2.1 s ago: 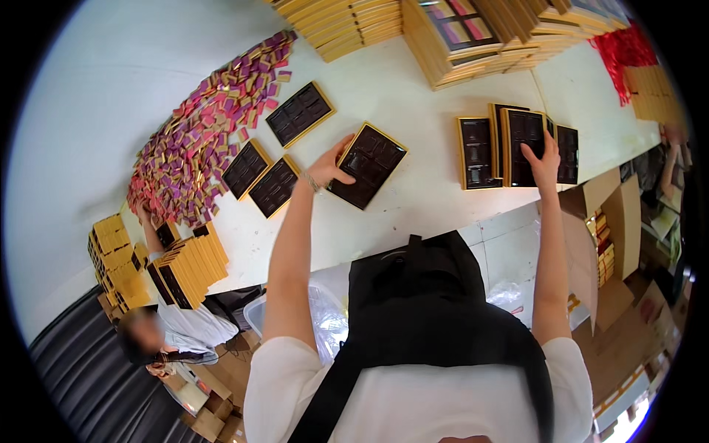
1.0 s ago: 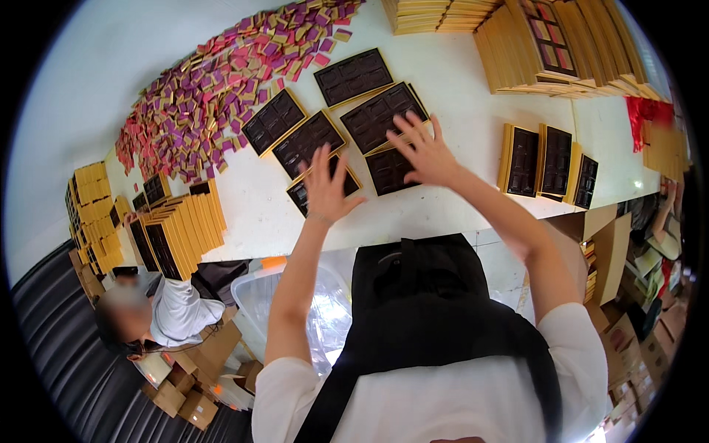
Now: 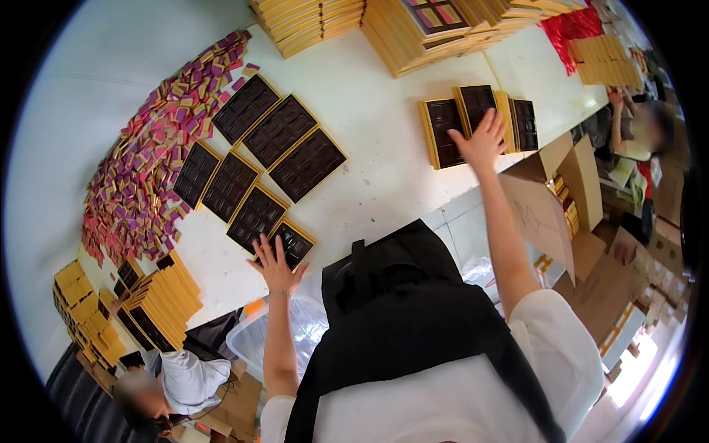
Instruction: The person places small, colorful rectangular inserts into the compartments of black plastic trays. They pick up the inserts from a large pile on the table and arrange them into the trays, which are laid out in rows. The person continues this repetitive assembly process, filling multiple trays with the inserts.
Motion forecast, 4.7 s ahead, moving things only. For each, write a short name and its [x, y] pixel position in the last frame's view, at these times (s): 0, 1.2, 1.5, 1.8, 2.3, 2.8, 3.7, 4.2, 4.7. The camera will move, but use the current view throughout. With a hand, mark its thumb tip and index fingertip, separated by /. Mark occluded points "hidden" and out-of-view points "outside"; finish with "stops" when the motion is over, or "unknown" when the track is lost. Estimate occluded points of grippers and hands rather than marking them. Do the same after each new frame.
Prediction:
black tray with gold rim: [290, 244] [282, 257] stops
black tray with gold rim: [444, 133] [447, 137] [354, 113] [331, 66] [311, 65] [297, 70] stops
black tray with gold rim: [524, 124] [520, 128] [519, 132] [531, 136] [356, 107] [337, 94] stops
black tray with gold rim: hidden hidden [456, 131] [456, 131] [456, 131] [456, 131] [364, 134] [354, 134] [354, 134]
black tray with gold rim: hidden [486, 124] [486, 124] [486, 124] [486, 124] [486, 124] [436, 169] [385, 181] [385, 181]
black tray with gold rim: hidden hidden hidden hidden hidden hidden [482, 122] [476, 121] [426, 183]
black tray with gold rim: hidden hidden hidden hidden hidden hidden [502, 125] [494, 123] [466, 157]
left hand: [303, 264]/[276, 237] [441, 142]/[408, 128] [340, 105]/[331, 95] [331, 65]/[320, 43] [342, 102]/[332, 73] [423, 143]/[403, 115] [330, 136]/[331, 109] [471, 129]/[456, 118] [408, 184]/[406, 177]
right hand: [452, 132]/[492, 110] [512, 138]/[535, 139] [518, 138]/[531, 139] [533, 143]/[545, 144] [381, 127]/[387, 90] [494, 128]/[519, 121] [445, 194]/[439, 179] [505, 134]/[503, 132] [472, 160]/[468, 159]

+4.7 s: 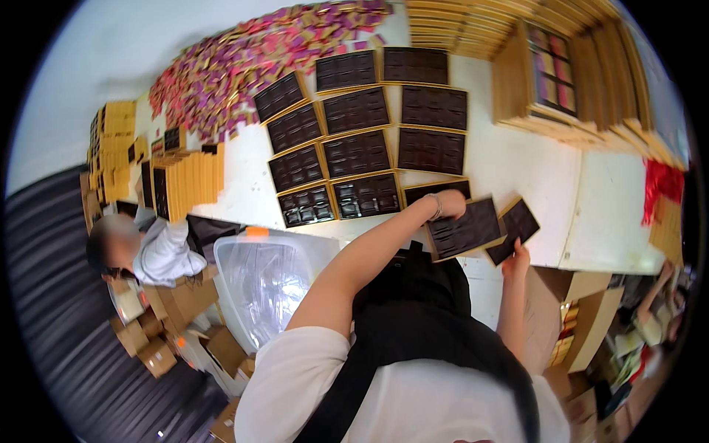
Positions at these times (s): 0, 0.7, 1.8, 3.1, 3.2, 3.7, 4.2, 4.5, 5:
black tray with gold rim: [465, 228] [244, 187] [245, 174] stops
black tray with gold rim: [513, 230] [257, 141] [252, 157] stops
pink and gold insert: hidden hidden hidden [303, 39] [306, 38] [307, 39] [303, 91] stops
left hand: [451, 219]/[454, 212] [244, 180]/[251, 171] [261, 116]/[255, 107] [285, 53]/[283, 46] [285, 51]/[282, 45] [305, 42]/[301, 30] [279, 100]/[280, 95] [305, 120]/[293, 98] [303, 117]/[296, 98]
right hand: [516, 236]/[514, 233] [279, 131]/[275, 111] [316, 60]/[315, 46] [304, 42]/[304, 35] [307, 36]/[307, 29] [312, 35]/[312, 29] [308, 91]/[310, 82] [307, 113]/[305, 90] [304, 72]/[299, 64]

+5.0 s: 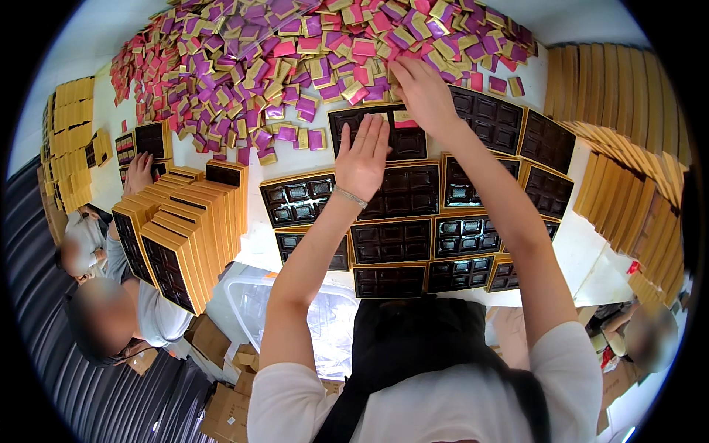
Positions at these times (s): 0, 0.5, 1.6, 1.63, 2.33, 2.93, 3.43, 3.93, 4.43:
pink and gold insert: hidden hidden hidden hidden [463, 104] [463, 104] [463, 104] [499, 113] [479, 104]
pink and gold insert: hidden hidden hidden hidden hidden [340, 73] [486, 103] [478, 102] [468, 121]
pink and gold insert: hidden hidden hidden hidden hidden [400, 60] [516, 109] hidden hidden
left hand: [389, 153]/[385, 123] [391, 151]/[387, 120] [347, 123]/[346, 108] [354, 130]/[350, 111] [357, 55]/[337, 40] [337, 71]/[331, 67] [475, 110]/[479, 101] [476, 109]/[469, 104] [471, 118]/[469, 105]
right hand: [402, 85]/[395, 68] [401, 83]/[400, 68] [448, 119]/[451, 96] [447, 123]/[453, 97] [364, 57]/[354, 33] [401, 56]/[395, 44] [510, 111]/[515, 108] [505, 111]/[514, 104] [491, 109]/[489, 97]

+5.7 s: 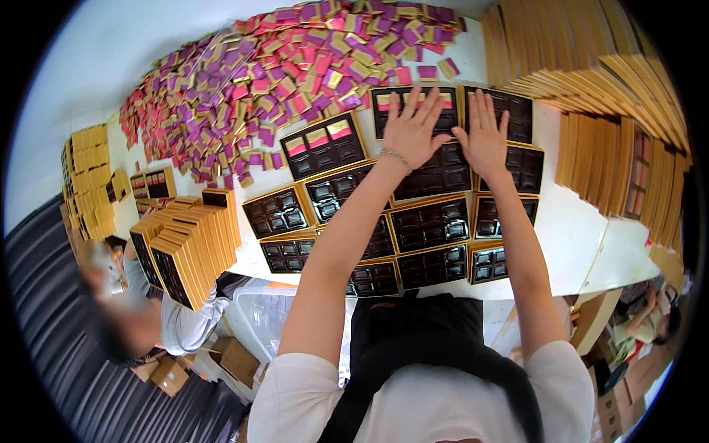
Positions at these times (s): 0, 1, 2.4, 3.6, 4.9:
pink and gold insert: hidden [396, 88] [482, 100] stops
pink and gold insert: hidden [449, 87] [520, 104] hidden [520, 110]
purple and gold insert: hidden hidden hidden [464, 116] [522, 176]
pink and gold insert: hidden hidden hidden [405, 153] [495, 159]
left hand: [447, 138]/[441, 100] [408, 100]/[398, 79] [511, 137]/[508, 106] [394, 146]/[388, 134] [517, 179]/[514, 168]
right hand: [453, 126]/[472, 95] [461, 86]/[450, 76] [509, 131]/[521, 106] [469, 114]/[469, 107] [525, 165]/[521, 158]

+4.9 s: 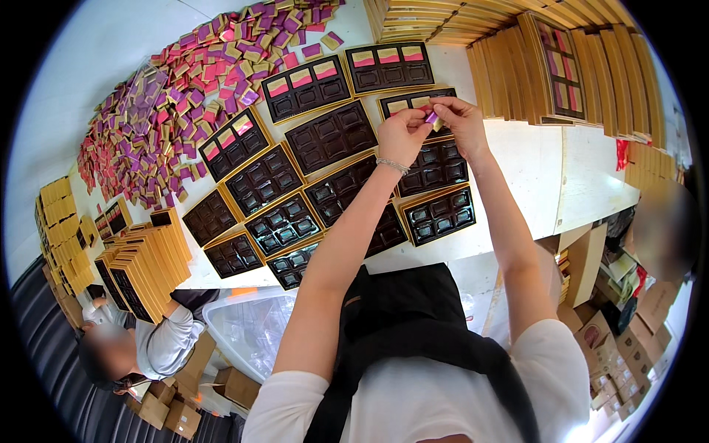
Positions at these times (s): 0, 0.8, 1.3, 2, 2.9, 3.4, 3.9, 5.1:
purple and gold insert: [434, 117] [398, 95] [376, 83] [368, 81] stops
pink and gold insert: hidden hidden hidden hidden [433, 108] [428, 73] [446, 101] [445, 100]
pink and gold insert: hidden hidden hidden hidden hidden [444, 120] [444, 120] [431, 157]
pink and gold insert: hidden hidden hidden hidden hidden [402, 86] [417, 109] [408, 161]
left hand: [430, 123]/[424, 114] [222, 114]/[219, 112] [257, 75]/[235, 77] [238, 74]/[233, 61] [397, 116]/[401, 107] [397, 100]/[404, 92] [415, 126]/[420, 122] [391, 172]/[383, 157]
right hand: [435, 107]/[430, 101] [388, 87]/[377, 76] [387, 92]/[377, 81] [236, 70]/[236, 56] [420, 112]/[420, 93] [424, 77]/[421, 66] [445, 100]/[448, 92] [432, 163]/[435, 150]

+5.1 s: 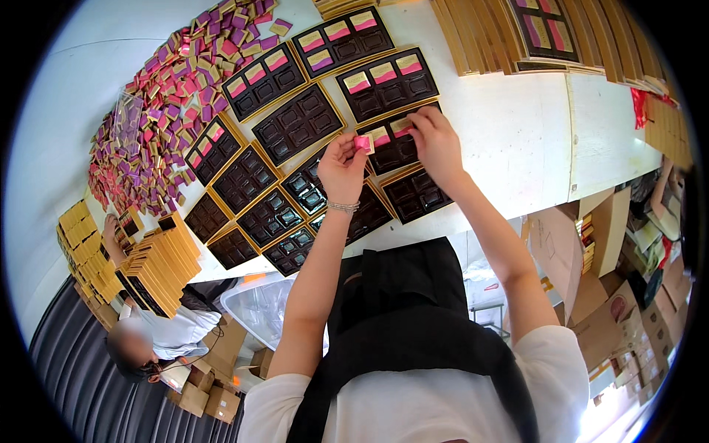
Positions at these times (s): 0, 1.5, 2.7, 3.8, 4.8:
pink and gold insert: [363, 144] [426, 116] hidden [426, 119] hidden
purple and gold insert: hidden hidden [291, 28] [372, 40] [374, 40]
left hand: [365, 148]/[355, 135] [422, 170]/[403, 131] [272, 58]/[264, 60] [359, 72]/[352, 50] [342, 100]/[339, 85]
right hand: [410, 133]/[410, 119] [420, 152]/[427, 117] [298, 32]/[291, 20] [383, 56]/[370, 43] [403, 102]/[394, 84]

